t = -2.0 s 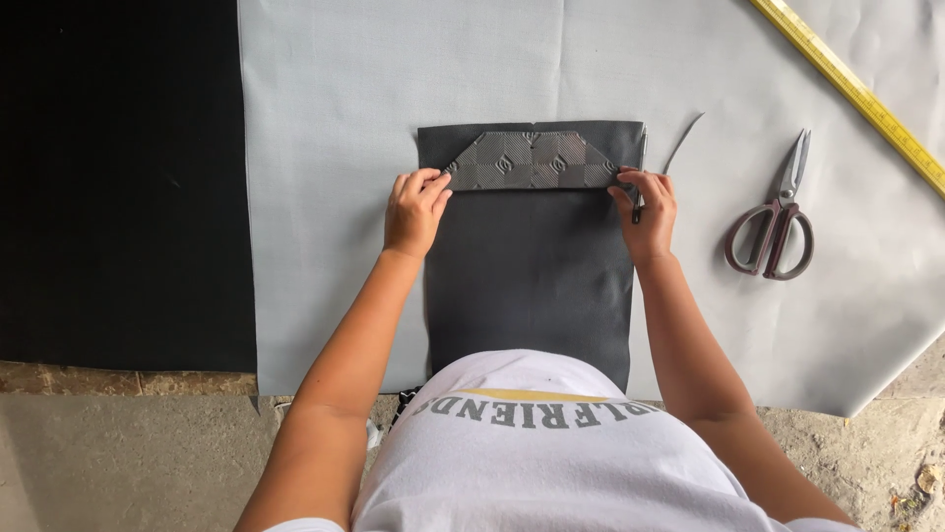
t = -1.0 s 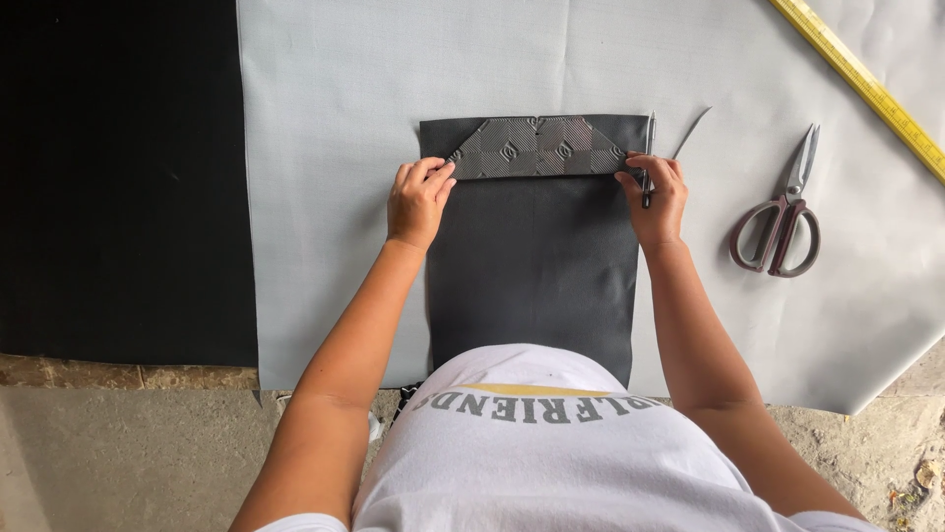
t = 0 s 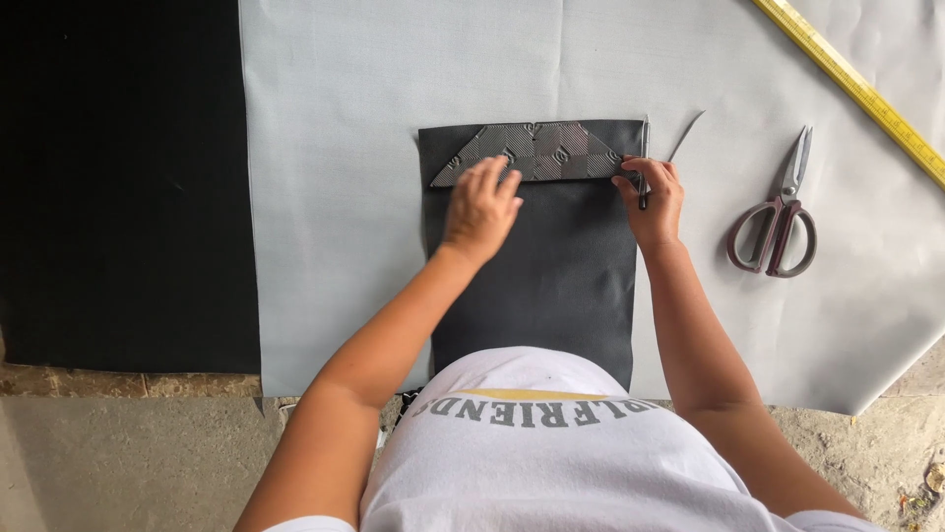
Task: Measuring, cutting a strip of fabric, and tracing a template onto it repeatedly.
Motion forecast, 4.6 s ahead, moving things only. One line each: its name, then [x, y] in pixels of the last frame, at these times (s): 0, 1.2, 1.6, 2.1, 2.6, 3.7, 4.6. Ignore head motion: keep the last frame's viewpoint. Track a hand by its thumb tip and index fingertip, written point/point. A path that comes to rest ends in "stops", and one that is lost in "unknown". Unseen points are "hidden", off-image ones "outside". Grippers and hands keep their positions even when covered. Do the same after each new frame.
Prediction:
trapezoid template with checkered face: [533, 152] [532, 148] [537, 147] [520, 145] [545, 180] [541, 201] [530, 193]
silver and black marking pen: [644, 167] [675, 163] [465, 141] [512, 94] [668, 171] [619, 181] [605, 176]
left hand: [515, 198]/[515, 173] [552, 206]/[557, 168] [550, 207]/[542, 186] [555, 198]/[554, 167] [507, 186]/[509, 157] [482, 218]/[478, 200] [471, 193]/[464, 188]
right hand: [613, 176]/[623, 165] [656, 159]/[647, 157] [451, 147]/[447, 166] [505, 90]/[504, 109] [622, 188]/[649, 160] [568, 229]/[597, 179] [561, 224]/[584, 178]

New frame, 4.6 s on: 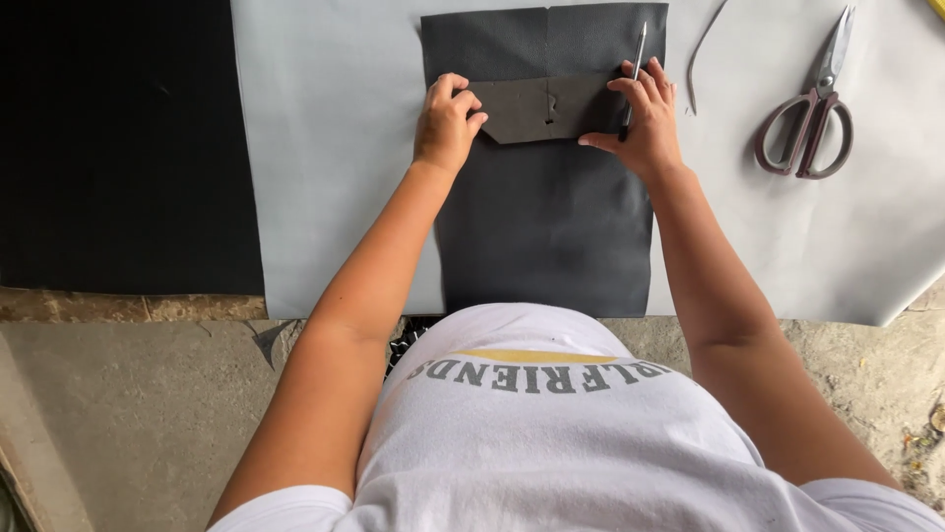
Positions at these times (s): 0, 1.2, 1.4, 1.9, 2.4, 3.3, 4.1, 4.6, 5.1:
trapezoid template with checkered face: [548, 109] [548, 108] [550, 105] [550, 109] [560, 119] [562, 116] [555, 113] [556, 110] [547, 188]
silver and black marking pen: [633, 81] [633, 80] [634, 79] [637, 82] [537, 200] [546, 183] [702, 111] [611, 173] [727, 138]
left hand: [482, 115]/[475, 108] [483, 115]/[473, 107] [485, 114]/[482, 102] [515, 136]/[525, 118] [500, 119]/[542, 110] [520, 103]/[543, 104] [548, 109]/[525, 104] [544, 106]/[529, 92] [494, 218]/[514, 178]
right hand: [582, 142]/[609, 86] [576, 142]/[607, 84] [577, 140]/[607, 81] [581, 145]/[613, 83] [527, 199]/[517, 191] [535, 181]/[523, 181] [701, 110]/[685, 104] [618, 158]/[602, 161] [672, 157]/[694, 139]

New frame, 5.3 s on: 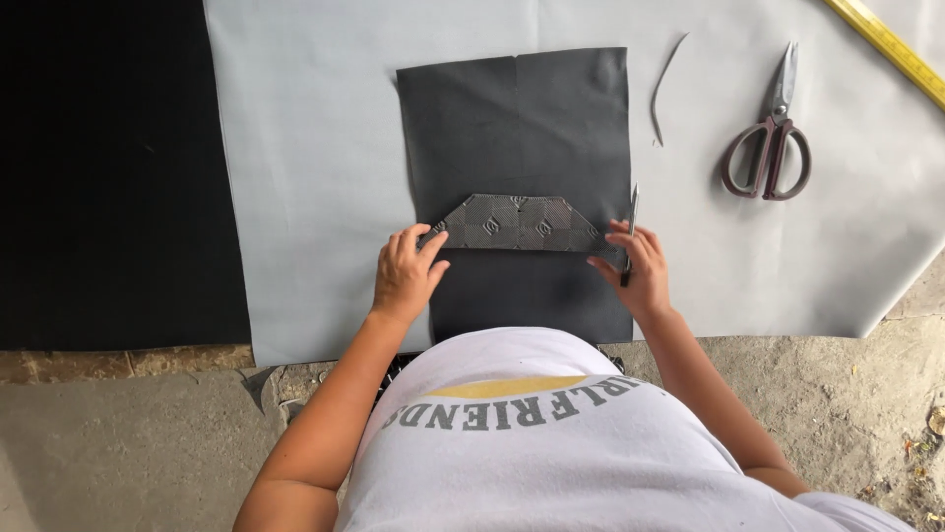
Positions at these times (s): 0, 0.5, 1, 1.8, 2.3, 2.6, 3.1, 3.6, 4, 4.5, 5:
trapezoid template with checkered face: [517, 223] [521, 158] [520, 157] [520, 156] [519, 153] stops
silver and black marking pen: [631, 233] [637, 168] [636, 169] [634, 165] [634, 163] [634, 163] [635, 161] [623, 125] [620, 134] [590, 120] [427, 137]
left hand: [444, 263]/[445, 235] [435, 193]/[439, 183] [435, 193]/[441, 183] [434, 192]/[439, 182] [434, 190]/[440, 179] [433, 191]/[439, 181] [522, 201]/[525, 169] [534, 212]/[534, 170] [535, 214]/[538, 170] [537, 217]/[540, 172] [533, 212]/[526, 182]
right hand: [591, 253]/[608, 235] [606, 178]/[612, 173] [605, 174]/[612, 169] [606, 172]/[612, 167] [605, 170]/[611, 164] [604, 171]/[610, 165] [604, 170]/[611, 163] [627, 97]/[596, 118] [618, 116]/[599, 134] [567, 124]/[568, 114] [413, 139]/[418, 156]

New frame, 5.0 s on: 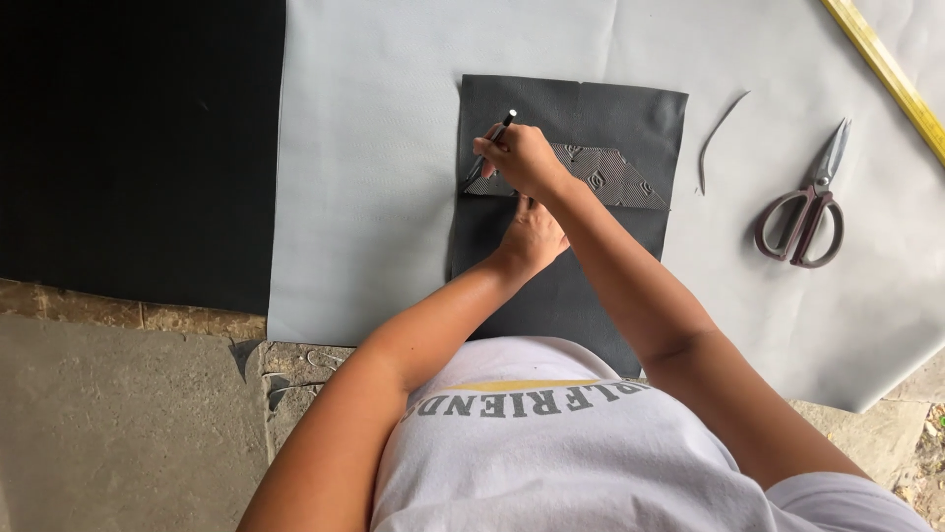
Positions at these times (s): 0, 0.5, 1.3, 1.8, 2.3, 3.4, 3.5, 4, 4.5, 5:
trapezoid template with checkered face: [576, 171] [574, 172] [575, 264] [574, 234] [570, 228] stops
silver and black marking pen: [492, 143] [655, 126] [671, 276] [664, 219] [659, 211] [658, 209] [659, 208] [662, 210] [646, 295] [508, 257]
left hand: [573, 234]/[571, 203] [574, 219]/[578, 183] [481, 269]/[481, 258] [483, 211]/[477, 199] [482, 209]/[474, 196] [481, 208]/[473, 196] [480, 209]/[472, 197] [527, 234]/[539, 226] [557, 222]/[546, 220] [522, 226]/[542, 221]
right hand: [478, 144]/[478, 161] [636, 112]/[629, 113] [605, 299]/[646, 271] [600, 267]/[638, 217] [594, 259]/[629, 211] [594, 259]/[629, 210] [594, 258]/[629, 211] [594, 262]/[637, 210] [645, 302]/[634, 270] [497, 254]/[487, 243]

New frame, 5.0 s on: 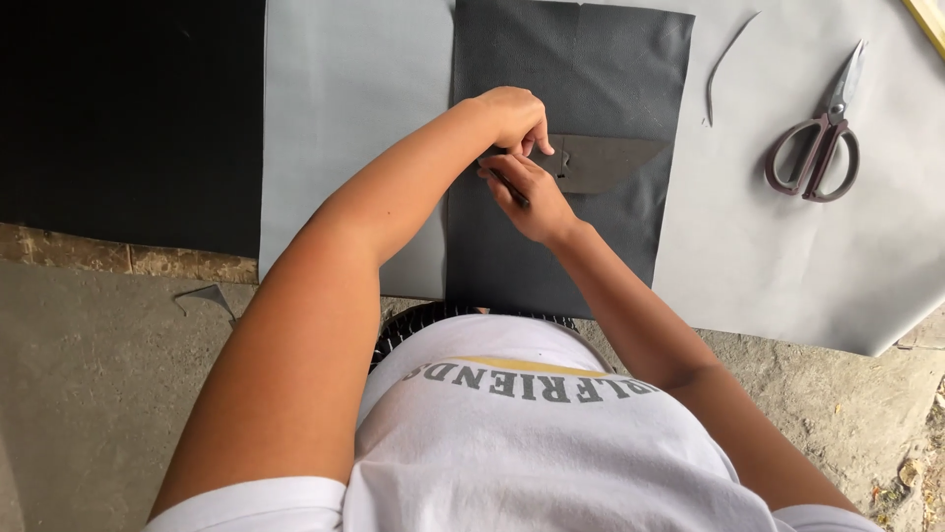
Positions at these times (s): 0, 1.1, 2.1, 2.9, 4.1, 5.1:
trapezoid template with checkered face: [565, 163] [564, 160] [566, 161] [557, 199] [562, 159] [562, 159]
silver and black marking pen: [505, 182] [592, 210] [694, 169] [730, 203] [682, 178] [683, 180]
left hand: [520, 163]/[541, 158] [522, 147]/[554, 151] [531, 151]/[546, 152] [508, 228]/[529, 202] [472, 182]/[477, 173] [545, 196]/[558, 174]
right hand: [493, 178]/[482, 167] [589, 206]/[574, 204] [695, 167]/[680, 160] [665, 216]/[697, 199] [639, 192]/[652, 180] [638, 193]/[652, 180]

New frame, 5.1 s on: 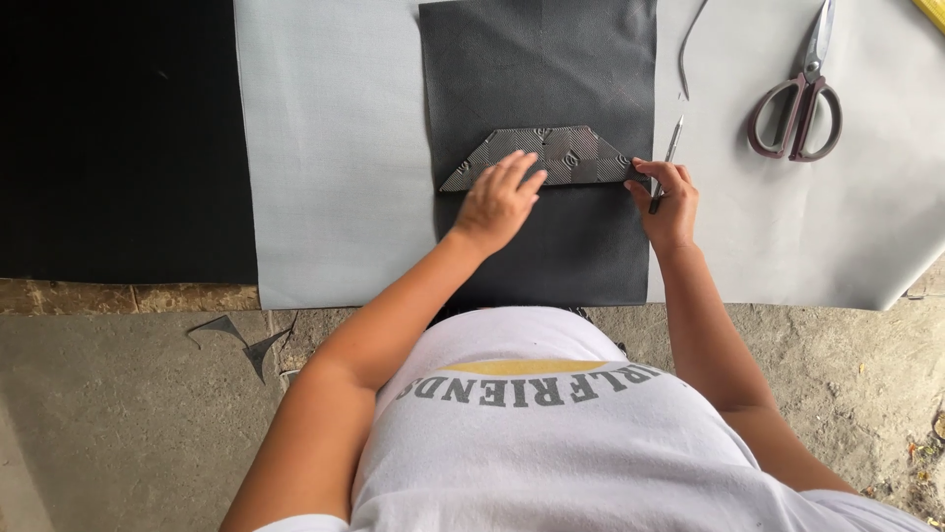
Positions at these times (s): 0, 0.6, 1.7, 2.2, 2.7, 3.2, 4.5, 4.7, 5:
trapezoid template with checkered face: [543, 157] [546, 155] [541, 152] [544, 167] [538, 243] [543, 188] [516, 141] stops
silver and black marking pen: [667, 163] [651, 141] [453, 146] [596, 111] [621, 221] [617, 179] [588, 116] stops
wide dark grey fabric strip: [542, 120] [542, 120] [542, 120] [542, 120] [533, 166] hidden [512, 98] stops
left hand: [531, 195]/[541, 172] [554, 204]/[562, 178] [550, 186]/[545, 207] [527, 123]/[523, 137] [502, 20]/[489, 22] unknown
right hand: [624, 181]/[636, 167] [657, 116]/[628, 131] [435, 152]/[444, 167] [566, 123]/[569, 113] [608, 249]/[608, 242] [570, 221]/[590, 190] [544, 170]/[561, 134] stops

